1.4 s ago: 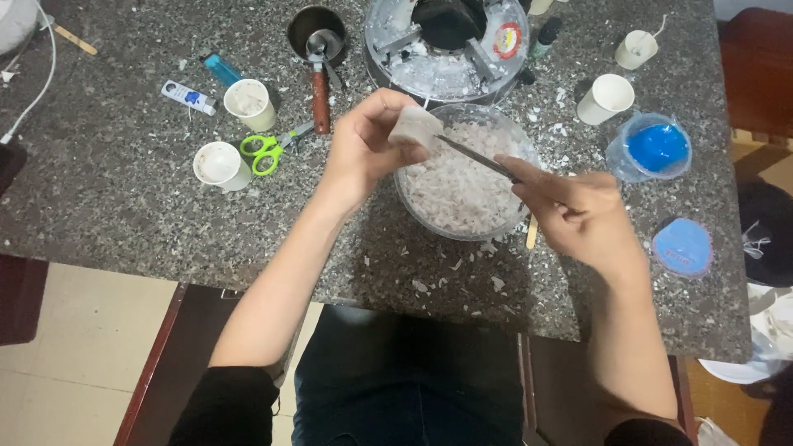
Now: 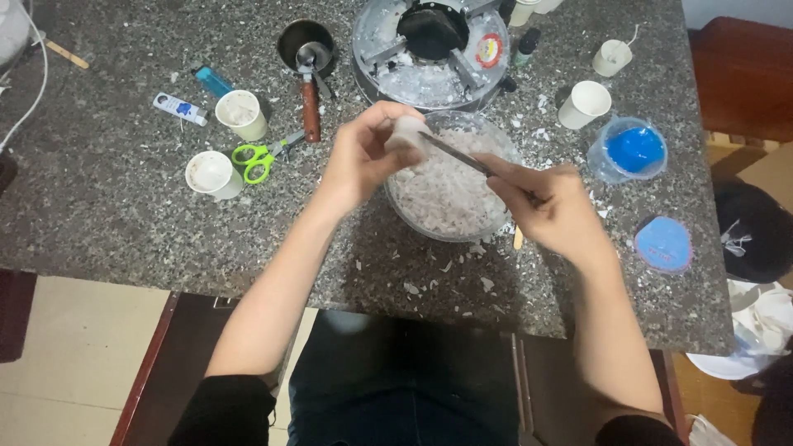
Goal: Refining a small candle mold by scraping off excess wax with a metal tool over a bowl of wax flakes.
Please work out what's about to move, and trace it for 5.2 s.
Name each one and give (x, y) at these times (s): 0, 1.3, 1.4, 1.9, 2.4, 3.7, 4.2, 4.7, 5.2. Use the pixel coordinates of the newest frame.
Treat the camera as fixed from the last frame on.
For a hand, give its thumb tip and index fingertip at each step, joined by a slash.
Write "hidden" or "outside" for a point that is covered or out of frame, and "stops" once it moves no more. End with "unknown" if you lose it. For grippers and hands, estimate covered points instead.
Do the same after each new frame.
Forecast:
left hand: (429, 161)/(425, 121) (423, 134)/(424, 98) (426, 145)/(425, 113) (416, 140)/(413, 117) (417, 148)/(405, 113) (419, 154)/(413, 121) (426, 150)/(420, 114) (424, 148)/(413, 117) (431, 155)/(421, 128)
right hand: (493, 185)/(482, 174) (478, 182)/(469, 162) (489, 181)/(480, 162) (494, 188)/(486, 167) (489, 186)/(477, 177) (493, 192)/(484, 183) (492, 183)/(481, 172) (495, 184)/(482, 168) (501, 194)/(492, 179)

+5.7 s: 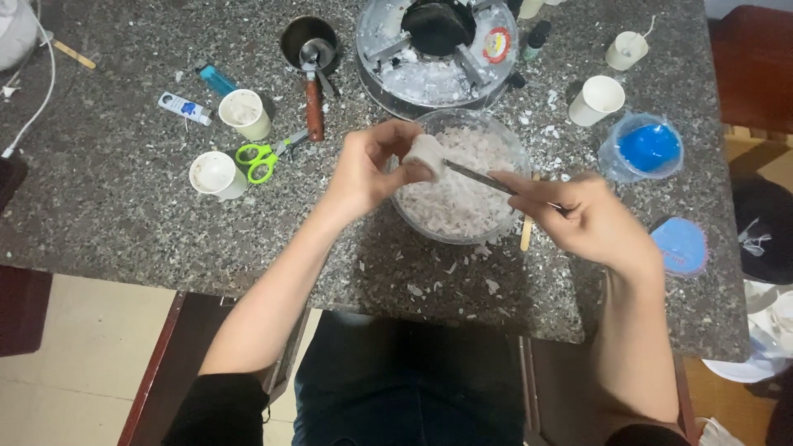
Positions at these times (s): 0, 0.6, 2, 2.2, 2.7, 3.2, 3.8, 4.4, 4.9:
small white wax candle: (425, 156) (421, 154) (413, 135) (414, 137) (411, 133) (407, 130) (407, 129) (411, 140) (414, 134)
thin metal scraping tool: (489, 182) (486, 181) (477, 163) (477, 164) (477, 163) (477, 161) (474, 161) (476, 171) (473, 167)
left hand: (432, 173)/(429, 141) (432, 171)/(429, 141) (423, 140)/(420, 120) (422, 143)/(419, 121) (418, 137)/(415, 118) (415, 134)/(413, 108) (412, 137)/(408, 112) (420, 149)/(414, 126) (420, 141)/(418, 112)
right hand: (524, 205)/(497, 196) (516, 198)/(488, 180) (498, 189)/(492, 167) (500, 191)/(492, 168) (496, 191)/(492, 173) (498, 184)/(491, 163) (496, 186)/(486, 165) (496, 196)/(486, 180) (492, 191)/(483, 178)

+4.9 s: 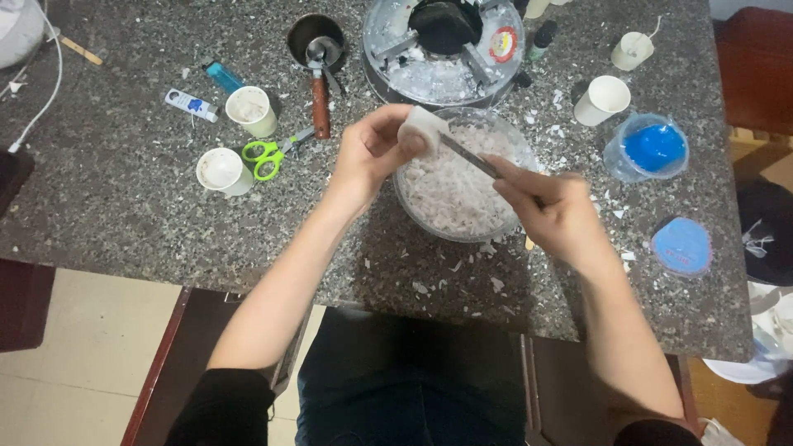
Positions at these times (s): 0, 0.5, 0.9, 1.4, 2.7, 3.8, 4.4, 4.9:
small white wax candle: (423, 131) (422, 122) (425, 125) (428, 134) (413, 128) (423, 132) (427, 145) (427, 147)
left hand: (429, 138)/(426, 109) (429, 141)/(417, 104) (435, 148)/(423, 110) (430, 150)/(430, 86) (415, 146)/(413, 111) (437, 152)/(428, 119) (438, 161)/(435, 129) (436, 164)/(436, 137)
right hand: (499, 189)/(491, 176) (491, 188)/(477, 171) (497, 189)/(484, 166) (501, 190)/(489, 179) (502, 188)/(492, 169) (508, 189)/(500, 188) (509, 186)/(509, 191) (519, 194)/(513, 197)

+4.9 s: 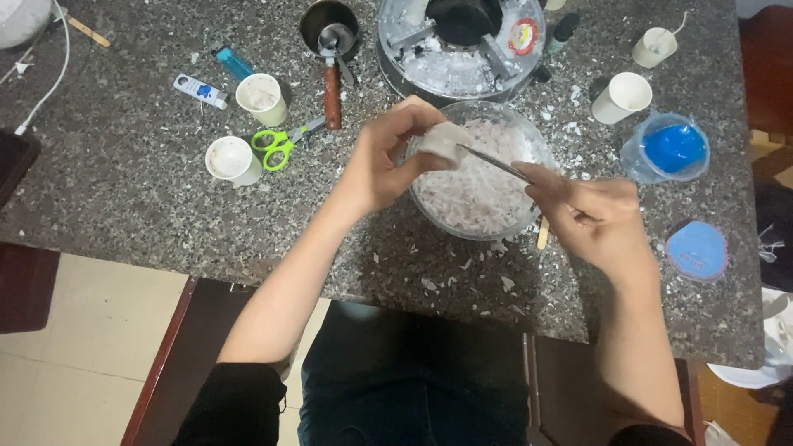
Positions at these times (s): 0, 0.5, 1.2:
left hand: (453, 162)/(455, 134) (453, 170)/(454, 151) (449, 159)/(454, 134)
right hand: (537, 195)/(531, 198) (539, 207)/(531, 227) (524, 198)/(512, 176)

